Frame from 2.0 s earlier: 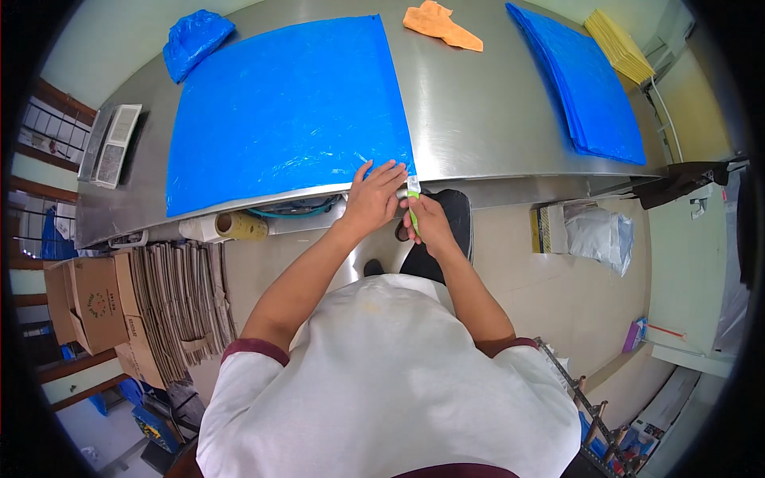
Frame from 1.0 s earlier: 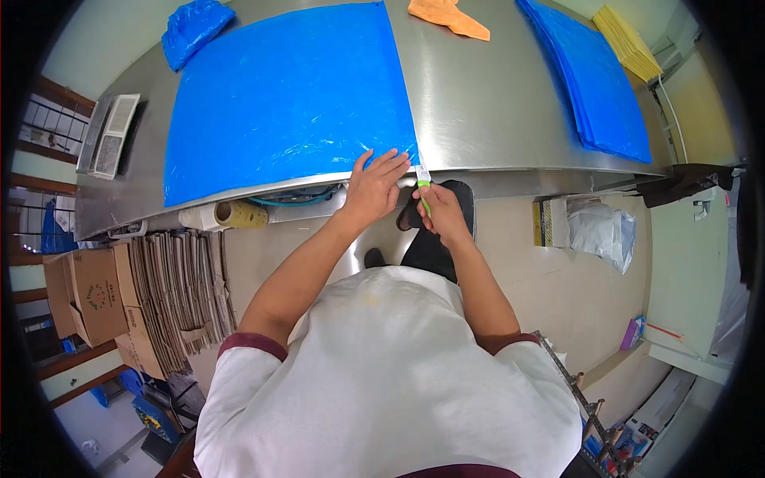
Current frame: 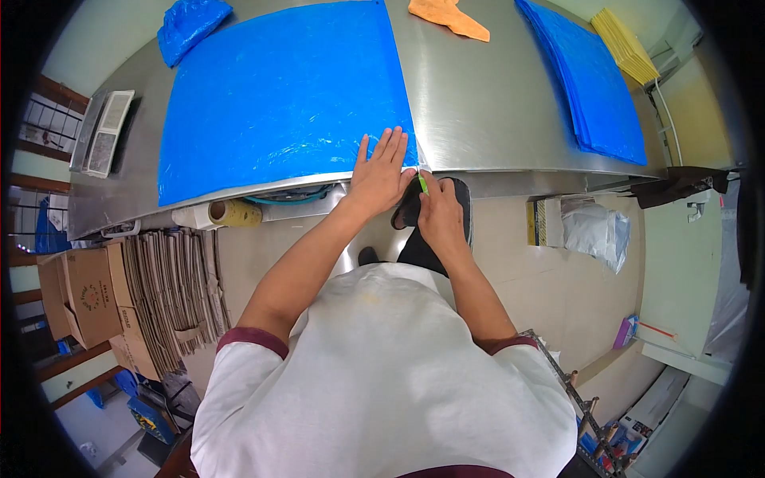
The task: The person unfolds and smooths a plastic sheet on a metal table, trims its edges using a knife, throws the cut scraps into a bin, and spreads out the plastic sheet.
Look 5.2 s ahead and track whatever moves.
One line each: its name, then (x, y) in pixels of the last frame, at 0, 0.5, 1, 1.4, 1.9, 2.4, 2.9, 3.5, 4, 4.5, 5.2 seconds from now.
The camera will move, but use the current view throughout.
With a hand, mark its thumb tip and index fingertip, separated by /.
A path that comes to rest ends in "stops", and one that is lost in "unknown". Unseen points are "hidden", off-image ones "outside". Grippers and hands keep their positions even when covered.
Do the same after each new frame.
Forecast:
green-handled knife: (421, 176) (420, 155) (418, 135) (420, 134) (420, 131) (419, 130) (414, 117) (412, 96) (409, 88) (408, 85) (404, 69)
blue plastic sheet: (287, 96) (283, 97) (282, 94) (289, 84) (299, 75) (307, 68) (306, 68) (305, 68) (306, 61) (300, 65) (294, 71)
left hand: (411, 169)/(403, 135) (412, 171)/(403, 135) (411, 169)/(403, 134) (409, 112)/(403, 80) (407, 118)/(393, 78) (405, 125)/(392, 79) unknown
right hand: (426, 197)/(425, 173) (426, 176)/(426, 153) (423, 151)/(424, 132) (425, 152)/(425, 131) (425, 149)/(426, 127) (424, 150)/(426, 125) (420, 137)/(421, 112) (417, 116)/(418, 92) (415, 104)/(415, 85) (413, 100)/(413, 82) (408, 83)/(409, 67)

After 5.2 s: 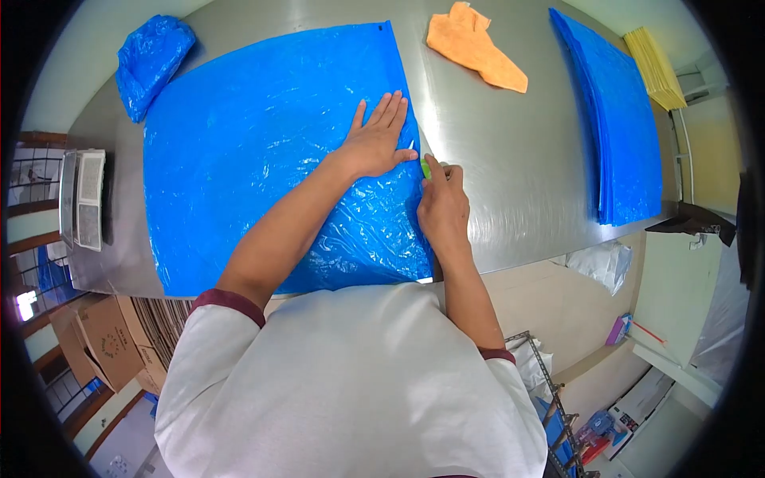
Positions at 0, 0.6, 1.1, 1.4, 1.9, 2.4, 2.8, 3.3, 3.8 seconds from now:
green-handled knife: (424, 160) (424, 164) (423, 155) (424, 154) (420, 127) (419, 126) (411, 91) (408, 81) (405, 57)
left hand: (412, 153)/(401, 101) (408, 163)/(404, 120) unknown
right hand: (428, 183)/(430, 158) (426, 186)/(431, 162) (425, 177)/(429, 153) (426, 175)/(430, 151) (422, 148)/(426, 123) (421, 146)/(425, 122) (414, 109)/(417, 88) (412, 98)/(414, 78) (408, 74)/(410, 55)

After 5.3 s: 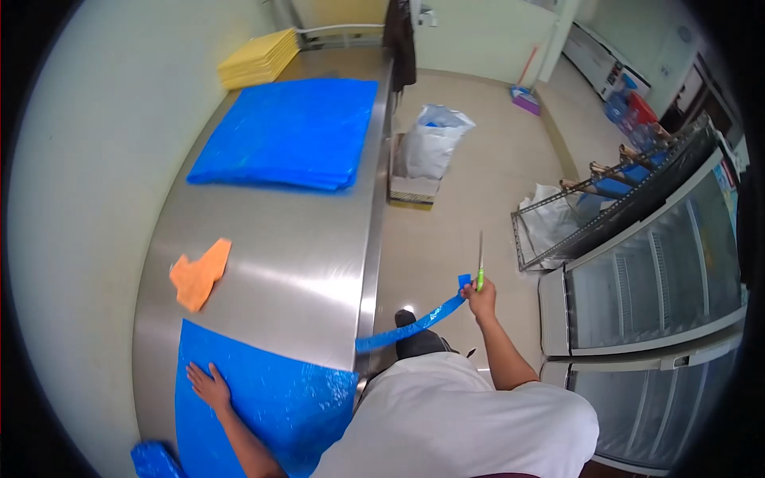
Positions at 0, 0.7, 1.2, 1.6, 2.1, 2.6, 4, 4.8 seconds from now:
green-handled knife: (480, 263) (450, 77) (447, 78) (444, 78) (439, 80) (456, 99) (441, 107) (453, 110)
blue plastic sheet: (265, 403) (225, 295) stops
narrow blue plastic strip: (421, 324) (440, 87) (435, 84) (430, 81) (423, 78) (441, 112) hidden hidden
left hand: (210, 365)/(190, 365) (249, 326)/(224, 347) unknown
right hand: (466, 282)/(472, 285) (441, 89)/(443, 89) unknown

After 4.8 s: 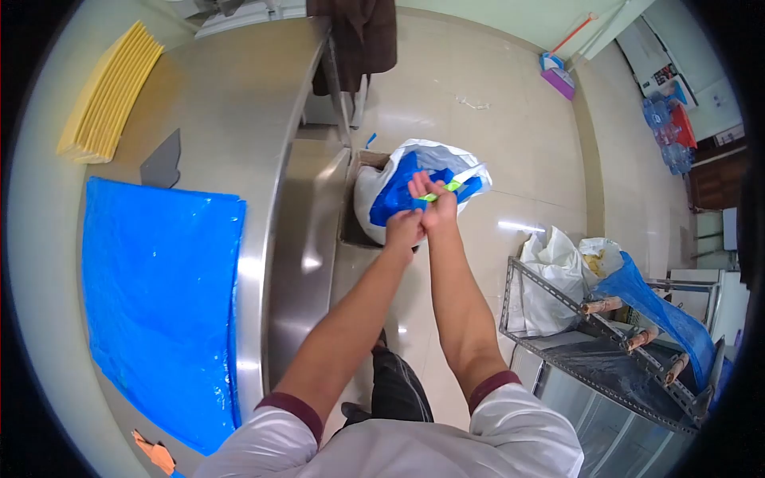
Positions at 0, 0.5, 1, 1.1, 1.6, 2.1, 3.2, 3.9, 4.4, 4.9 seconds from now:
green-handled knife: (454, 184) (469, 303) (268, 405) (181, 469) (157, 467) (156, 464) hidden outside outside outside
blue plastic sheet: (178, 474) (178, 474) (178, 474) (178, 474) outside outside hidden outside outside outside
left hand: (419, 208)/(421, 210) (378, 277)/(387, 273) outside outside outside outside unknown
right hand: (428, 181)/(438, 181) (439, 316)/(444, 315) (257, 401)/(252, 402) (190, 458)/(186, 457) (167, 470)/(162, 467) (168, 467)/(161, 464) unknown

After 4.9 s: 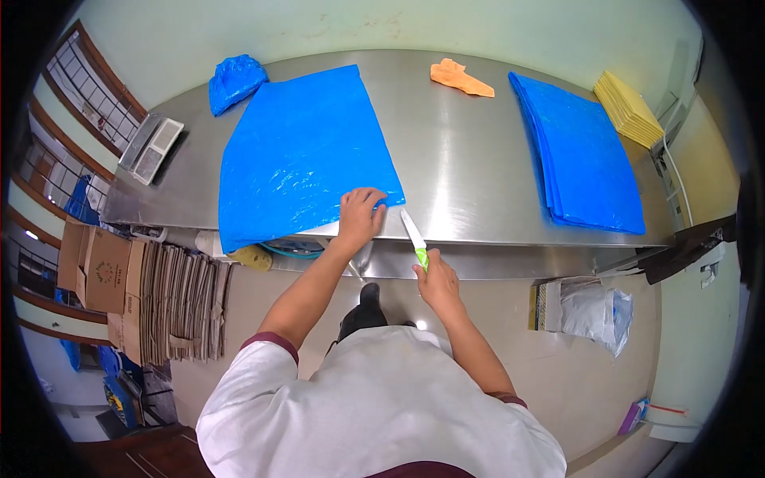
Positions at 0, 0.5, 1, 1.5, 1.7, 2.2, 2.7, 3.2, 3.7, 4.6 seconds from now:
green-handled knife: (416, 240) (412, 235) (402, 216) (399, 209) (404, 219) (400, 195) (405, 212) (408, 214) (409, 206) (396, 139)
left hand: (382, 209)/(384, 198) (385, 211)/(388, 195) (386, 214)/(390, 202) (389, 191)/(375, 168) (388, 192)/(374, 169) (389, 192)/(375, 169) (394, 218)/(381, 192) (390, 207)/(377, 182) unknown
right hand: (416, 267)/(430, 260) (412, 259)/(426, 251) (406, 234)/(411, 216) (403, 225)/(406, 209) (409, 236)/(412, 219) (405, 211)/(406, 196) (407, 225)/(410, 208) (411, 231)/(413, 209) (412, 218)/(415, 201) (398, 147)/(401, 137)

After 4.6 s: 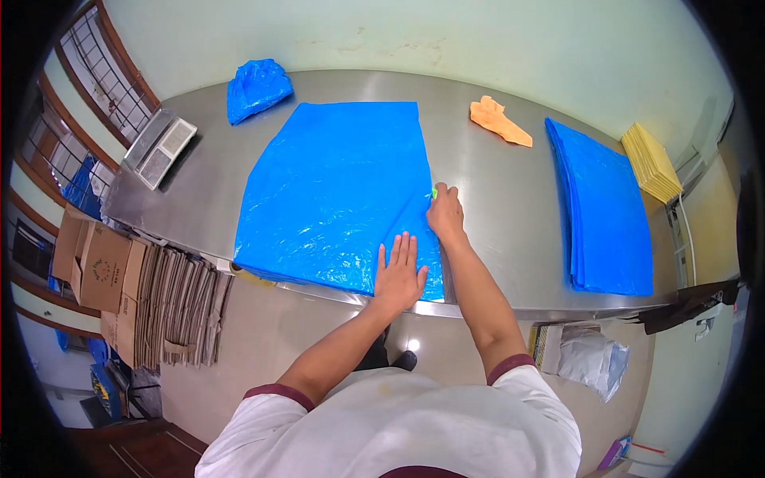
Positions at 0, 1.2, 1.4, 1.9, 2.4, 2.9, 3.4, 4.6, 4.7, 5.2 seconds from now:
green-handled knife: (434, 191) (451, 220) (452, 217) (454, 215) (454, 207) (457, 163) (464, 102) hidden hidden hidden
blue plastic sheet: (341, 195) (368, 184) (375, 181) (377, 187) (383, 178) (387, 167) (395, 148) (606, 181) (615, 186) (627, 220)
left hand: (424, 268)/(411, 239) (417, 205)/(424, 204) (424, 125)/(423, 112) (435, 120)/(433, 121) (436, 110)/(435, 111) (440, 104)/(441, 106) (442, 91)/(443, 93) (590, 40)/(590, 40) (600, 63)/(600, 63) (625, 146)/(625, 141)
right hand: (435, 200)/(439, 189) (452, 235)/(457, 219) (453, 232)/(458, 216) (452, 230)/(462, 213) (452, 218)/(462, 206) (456, 176)/(464, 163) (462, 116)/(470, 104) (633, 250)/(635, 243) (641, 258)/(643, 252) (649, 281)/(652, 278)

